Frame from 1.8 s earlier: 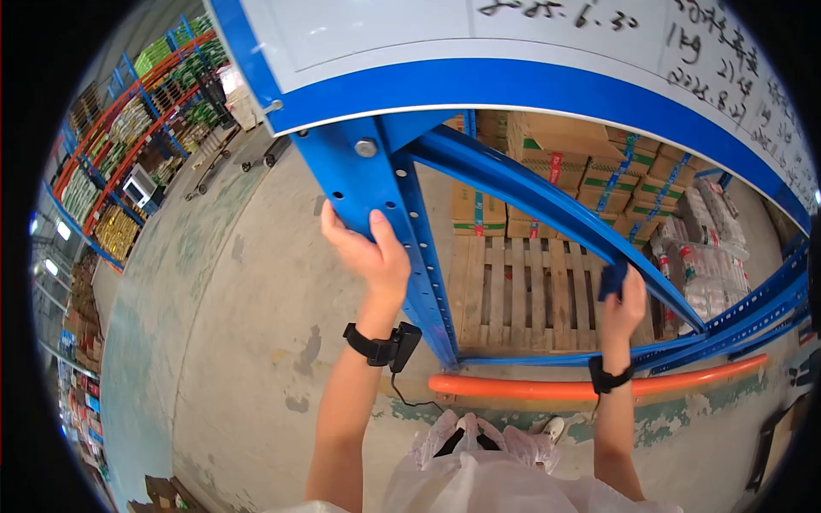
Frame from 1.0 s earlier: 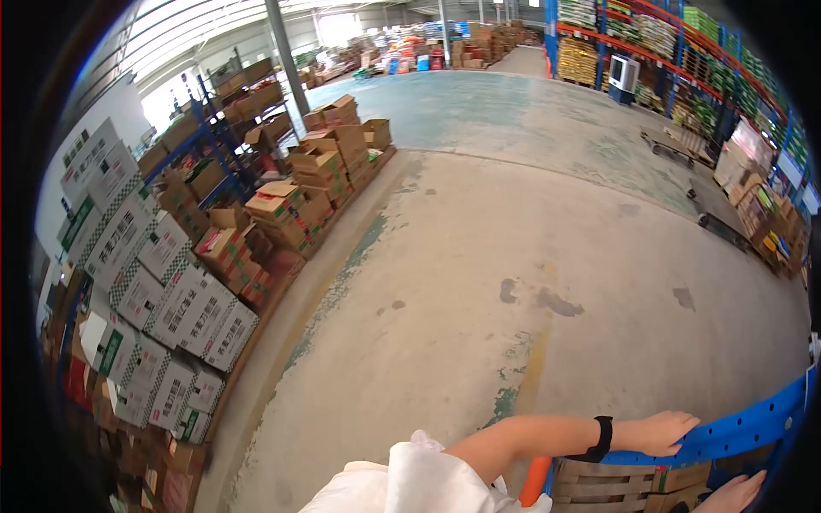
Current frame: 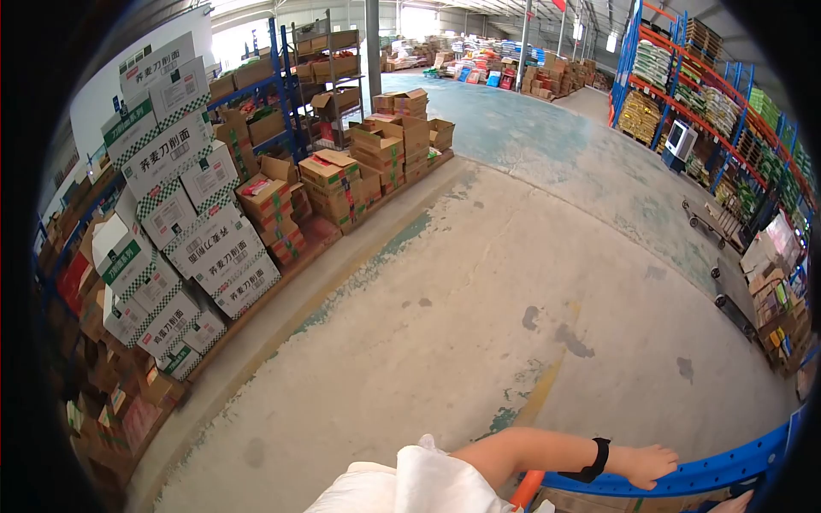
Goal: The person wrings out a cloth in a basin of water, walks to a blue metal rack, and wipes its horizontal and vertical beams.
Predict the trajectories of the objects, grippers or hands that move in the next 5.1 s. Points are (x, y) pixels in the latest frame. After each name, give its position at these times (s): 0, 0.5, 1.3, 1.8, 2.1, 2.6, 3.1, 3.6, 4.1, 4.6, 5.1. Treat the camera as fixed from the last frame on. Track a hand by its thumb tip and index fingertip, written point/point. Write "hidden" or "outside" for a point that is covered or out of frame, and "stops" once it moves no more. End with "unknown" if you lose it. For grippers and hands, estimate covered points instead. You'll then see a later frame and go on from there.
left hand: (646, 487)/(665, 471) outside unknown

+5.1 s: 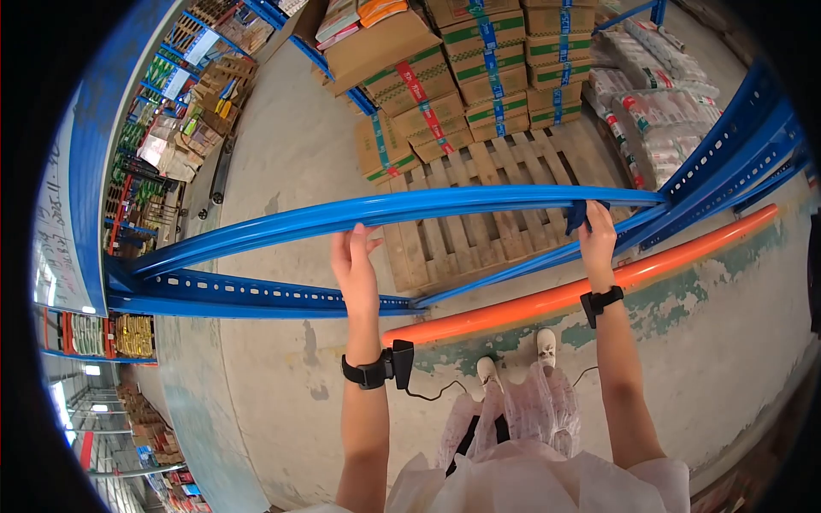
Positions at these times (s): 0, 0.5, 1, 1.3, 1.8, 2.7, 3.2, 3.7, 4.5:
dark blue cloth: (580, 215) (415, 229) (503, 222) (602, 214) (513, 218) (603, 212) (491, 221) (615, 214) (580, 211)
right hand: (582, 219)/(584, 198) (418, 242)/(414, 221) (515, 230)/(510, 207) (605, 220)/(606, 199) (507, 229)/(525, 199) (600, 216)/(611, 199) (482, 231)/(489, 207) (617, 218)/(622, 199) (568, 220)/(580, 198)

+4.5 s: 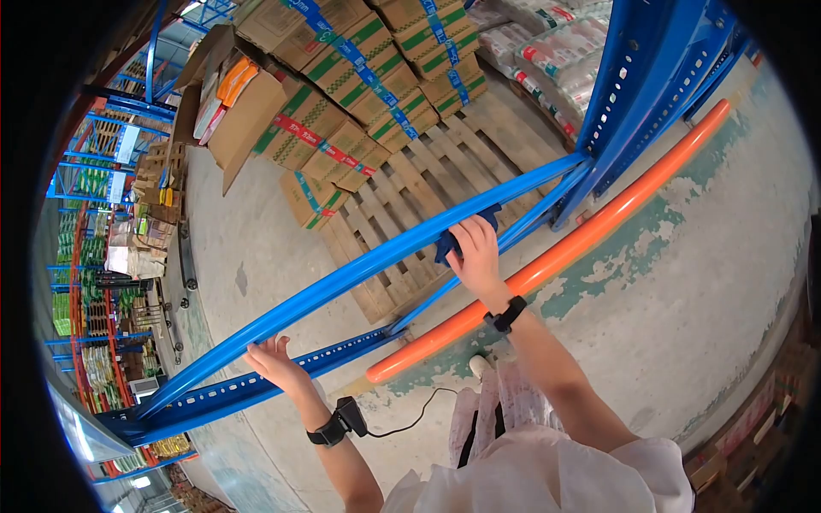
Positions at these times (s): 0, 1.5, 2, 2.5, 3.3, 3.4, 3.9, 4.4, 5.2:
dark blue cloth: (459, 235) (552, 189) (551, 190) (509, 208) (550, 193) (544, 187) (549, 195) stops
right hand: (451, 248)/(452, 224) (553, 193)/(557, 168) (556, 188)/(560, 166) (507, 220)/(510, 193) (553, 193)/(556, 170) (534, 206)/(533, 183) (557, 198)/(559, 170) (569, 184)/(570, 162) (563, 195)/(568, 163)

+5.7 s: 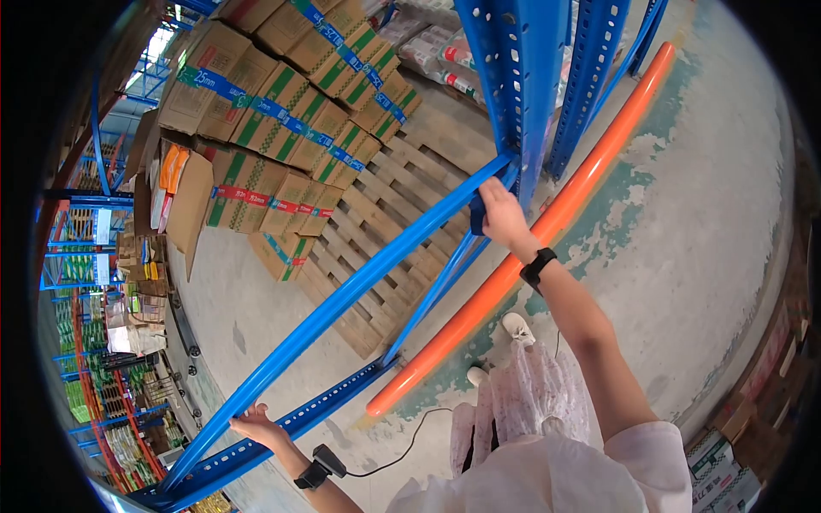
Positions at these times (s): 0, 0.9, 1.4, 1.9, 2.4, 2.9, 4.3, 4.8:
dark blue cloth: (480, 212) (484, 212) (495, 214) (497, 181) (490, 190) (466, 239) (487, 209) (501, 200)
right hand: (488, 215)/(479, 182) (498, 195)/(494, 166) (514, 210)/(514, 195) (498, 186)/(506, 157) (494, 196)/(503, 169) (469, 239)/(463, 221) (497, 208)/(492, 183) (509, 197)/(506, 174)

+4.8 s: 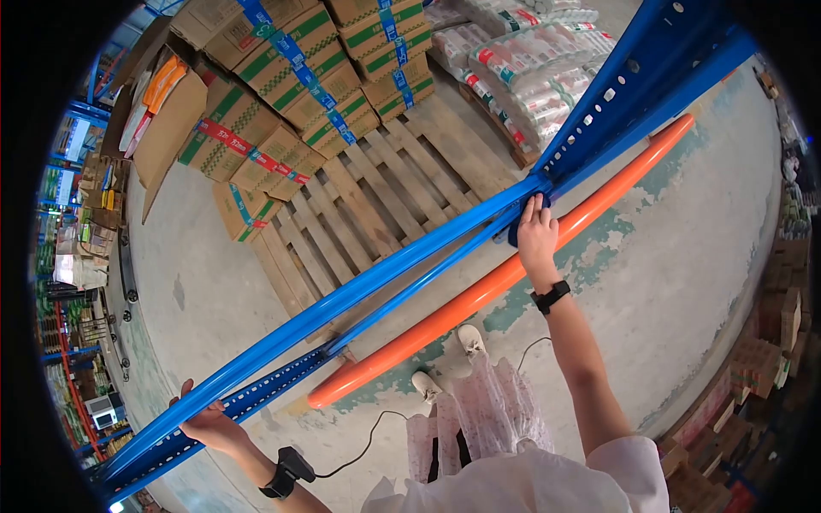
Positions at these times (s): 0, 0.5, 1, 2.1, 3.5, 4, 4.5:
dark blue cloth: (523, 221) (534, 199) (431, 278) (449, 244) (422, 277) (381, 312) (392, 296)
left hand: (174, 413)/(178, 390) (173, 414)/(185, 394) (176, 420)/(180, 390) (368, 390)/(370, 387) (396, 370)/(390, 366) (387, 383)/(383, 379) (417, 371)/(412, 367)
right hand: (532, 220)/(536, 197) (521, 225)/(524, 200) (419, 292)/(417, 281) (451, 265)/(435, 258) (420, 284)/(420, 276) (379, 316)/(380, 309) (408, 304)/(397, 303)

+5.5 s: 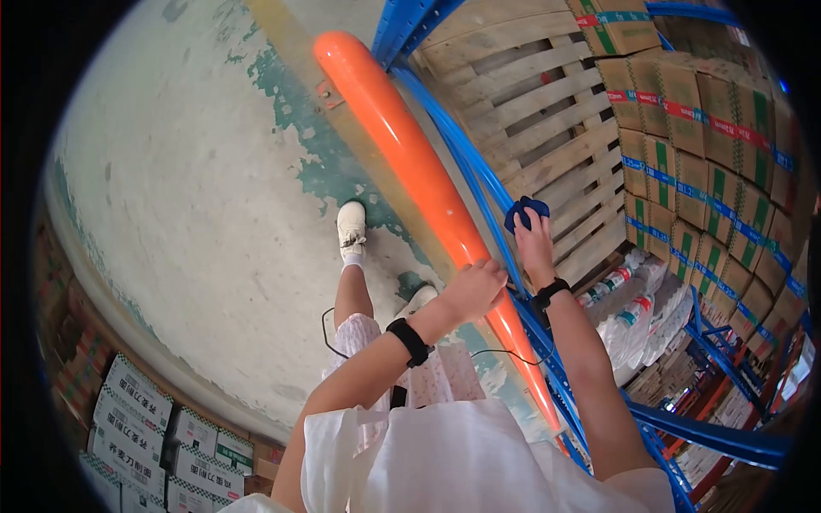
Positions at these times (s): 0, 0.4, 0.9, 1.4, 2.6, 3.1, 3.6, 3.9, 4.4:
dark blue cloth: (526, 213) (491, 166) (438, 100) (403, 66) (462, 133) (413, 61) (421, 82) (448, 120) (373, 18)
left hand: (497, 293)/(497, 282) (490, 236)/(488, 223) (421, 135)/(424, 117) (376, 120)/(376, 103) (386, 137)/(391, 125) (390, 130)/(394, 118) (391, 135)/(395, 121) (373, 140)/(376, 125) (331, 190)/(331, 183)
right hand: (520, 231)/(517, 215) (486, 181)/(483, 166) (433, 114)/(429, 101) (398, 75)/(396, 65) (461, 146)/(454, 129) (396, 71)/(395, 60) (420, 98)/(413, 81) (456, 128)/(443, 116) (400, 45)/(394, 40)

